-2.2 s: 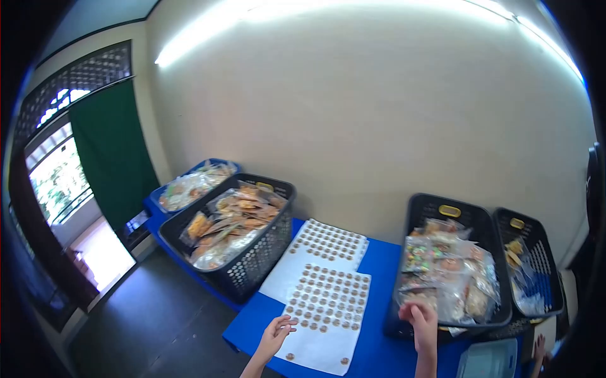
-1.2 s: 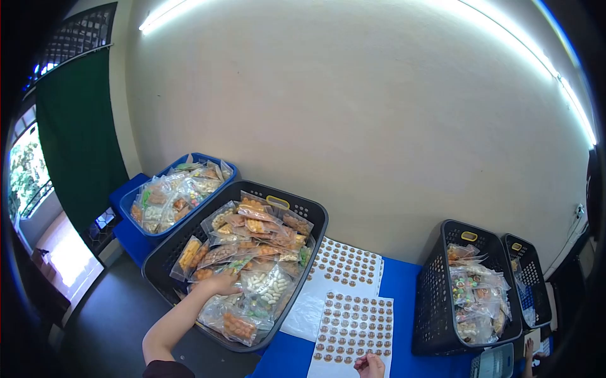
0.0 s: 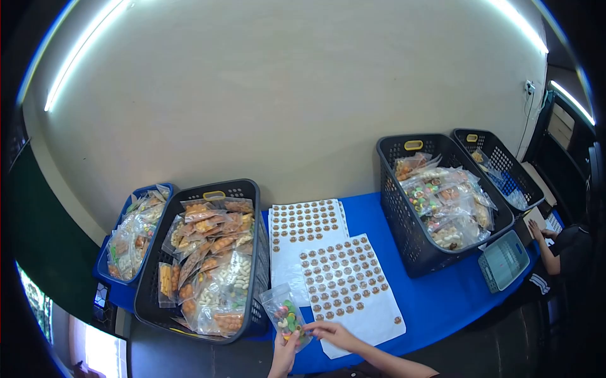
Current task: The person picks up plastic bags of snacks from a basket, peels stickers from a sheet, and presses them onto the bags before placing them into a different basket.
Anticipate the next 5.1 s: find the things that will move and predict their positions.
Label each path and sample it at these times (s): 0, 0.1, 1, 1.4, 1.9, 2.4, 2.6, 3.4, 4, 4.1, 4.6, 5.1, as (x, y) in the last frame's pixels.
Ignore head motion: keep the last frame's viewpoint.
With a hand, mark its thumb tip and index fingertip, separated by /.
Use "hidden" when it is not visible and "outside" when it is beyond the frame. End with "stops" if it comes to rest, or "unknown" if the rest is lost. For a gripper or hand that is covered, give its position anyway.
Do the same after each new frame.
clear bag of colorful candies: (286, 318) (289, 318) (310, 318) (342, 295) (374, 289) (387, 294) (390, 297) (391, 301) (395, 298) (392, 297) (387, 295) (386, 294)
round brown sticker: (360, 305) (360, 305) (368, 303) (367, 310) (399, 293) (386, 298) (388, 306) (384, 306) (388, 304) (386, 304) (385, 302) (381, 300)
left hand: (296, 333)/(289, 320) (299, 333)/(296, 325) (325, 332)/(320, 326) (350, 313)/(345, 304) (372, 299)/(371, 293) (373, 302)/(375, 296) (379, 306)/(378, 298) (389, 314)/(383, 306) (392, 312)/(387, 303) (386, 305)/(385, 302) (384, 306)/(382, 299) (380, 300)/(380, 298)
right hand: (315, 332)/(308, 325) (342, 315)/(342, 311) (364, 311)/(364, 306) (372, 310)/(372, 309) (409, 289)/(409, 286) (397, 300)/(400, 283) (399, 304)/(401, 287) (400, 295)/(407, 282) (397, 298)/(401, 283) (396, 301)/(399, 285) (397, 296)/(396, 284) (390, 308)/(391, 289)

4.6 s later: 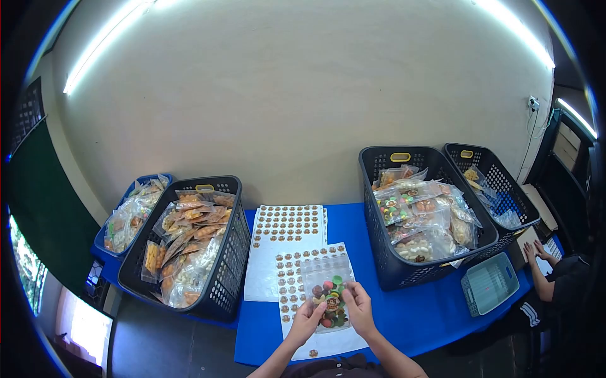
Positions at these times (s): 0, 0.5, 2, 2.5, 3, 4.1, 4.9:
clear bag of colorful candies: (328, 293) (328, 293) (326, 292) (322, 290) (329, 293) (323, 307) (320, 292)
round brown sticker: (331, 302) (329, 300) (326, 298) (323, 296) (331, 300) (324, 316) hidden
left hand: (324, 304)/(327, 298) (321, 298)/(325, 296) (323, 297)/(325, 297) (314, 291)/(320, 297) (328, 303)/(326, 295) (314, 287)/(315, 286) (321, 285)/(319, 279)
right hand: (338, 296)/(341, 285) (331, 308)/(336, 289) (331, 296)/(332, 295) (320, 303)/(328, 289) (335, 297)/(336, 293) (337, 287)/(337, 285) (328, 291)/(327, 280)

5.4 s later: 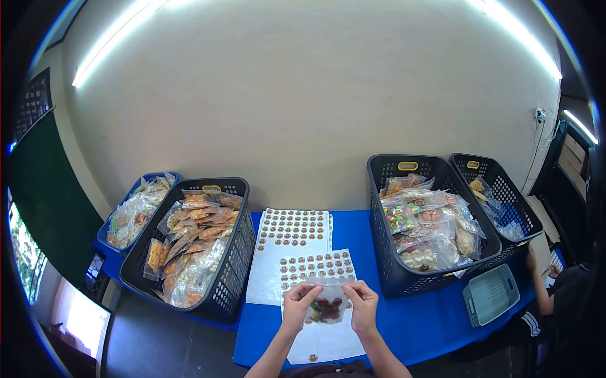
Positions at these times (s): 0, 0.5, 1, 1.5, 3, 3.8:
clear bag of colorful candies: (327, 301) (315, 287) (408, 230) (405, 215) stops
clear bag of white snacks: (212, 255) (212, 255) (212, 255) (212, 255) (290, 269) (279, 272)
left hand: (320, 290)/(321, 288) (299, 279)/(307, 279) (349, 315)/(356, 301) (201, 249)/(196, 239) (290, 278)/(290, 271) (281, 282)/(279, 272)
right hand: (345, 289)/(345, 288) (339, 295)/(349, 281) (418, 237)/(418, 228) (379, 272)/(373, 268) (320, 303)/(322, 303) (320, 321)/(322, 319)

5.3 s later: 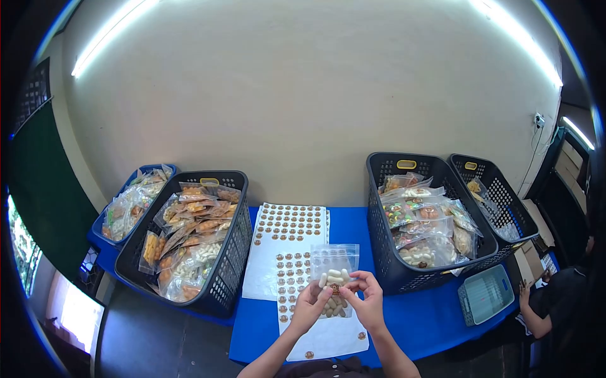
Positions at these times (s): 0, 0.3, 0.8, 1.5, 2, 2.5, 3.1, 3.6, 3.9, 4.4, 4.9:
left hand: (329, 289)/(331, 282) (332, 293)/(330, 282) (332, 294)/(329, 284) (319, 288)/(325, 286) (324, 293)/(325, 285) (327, 295)/(325, 286) (325, 294)/(324, 285) (331, 298)/(332, 285) (326, 292)/(326, 284) (329, 293)/(328, 284) (336, 300)/(333, 286)
right hand: (341, 291)/(351, 278) (341, 294)/(352, 278) (342, 293)/(355, 276) (338, 299)/(340, 296) (339, 298)/(340, 296) (337, 296)/(340, 295) (341, 291)/(350, 280) (344, 290)/(348, 286) (329, 302)/(338, 286) (338, 297)/(342, 287) (344, 291)/(344, 288)

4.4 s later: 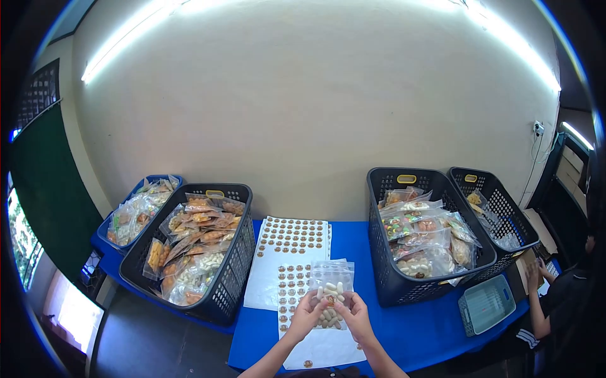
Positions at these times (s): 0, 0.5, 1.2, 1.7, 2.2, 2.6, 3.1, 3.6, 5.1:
round brown sticker: (329, 301) (336, 301) (335, 299) (336, 298) (334, 298) (334, 298) (333, 298) (333, 299) (326, 312)
left hand: (326, 300)/(325, 293) (333, 307)/(330, 294) (330, 299)/(332, 293) (326, 297)/(328, 292) (323, 297)/(327, 294) (331, 304)/(330, 302) (328, 300)/(332, 300) (334, 305)/(332, 303) (319, 287)/(320, 284)
right hand: (335, 305)/(339, 295) (340, 299)/(341, 296) (338, 298)/(340, 297) (347, 292)/(344, 292) (339, 295)/(341, 293) (337, 298)/(341, 294) (335, 301)/(340, 293) (339, 298)/(340, 292) (325, 316)/(333, 306)

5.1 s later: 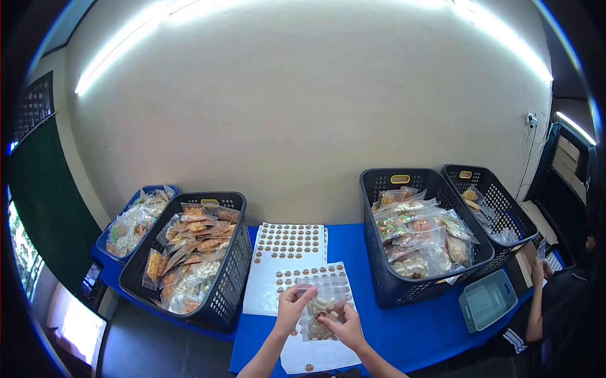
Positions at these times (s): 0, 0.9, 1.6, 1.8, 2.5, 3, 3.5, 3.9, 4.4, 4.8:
clear bag of white snacks: (323, 308) (322, 306) (317, 304) (328, 295) (315, 318) (299, 309) (332, 292) (311, 293) (333, 296) (459, 236)
round brown sticker: (321, 317) (320, 315) (314, 311) hidden hidden hidden hidden (314, 296) (334, 302) hidden
left hand: (312, 291)/(314, 289) (316, 296)/(315, 294) (303, 295)/(304, 293) (313, 298)/(304, 284) (318, 304)/(319, 301) (293, 288)/(295, 291) (282, 294)/(283, 287) (308, 303)/(313, 296) (331, 314)/(328, 299) (309, 303)/(311, 296)
right hand: (320, 320)/(328, 310) (330, 297)/(332, 295) (335, 299)/(334, 299) (343, 293)/(341, 292) (325, 301)/(327, 292) (321, 298)/(322, 298) (350, 294)/(349, 295) (335, 306)/(339, 296) (354, 319)/(354, 325) (458, 254)/(447, 260)

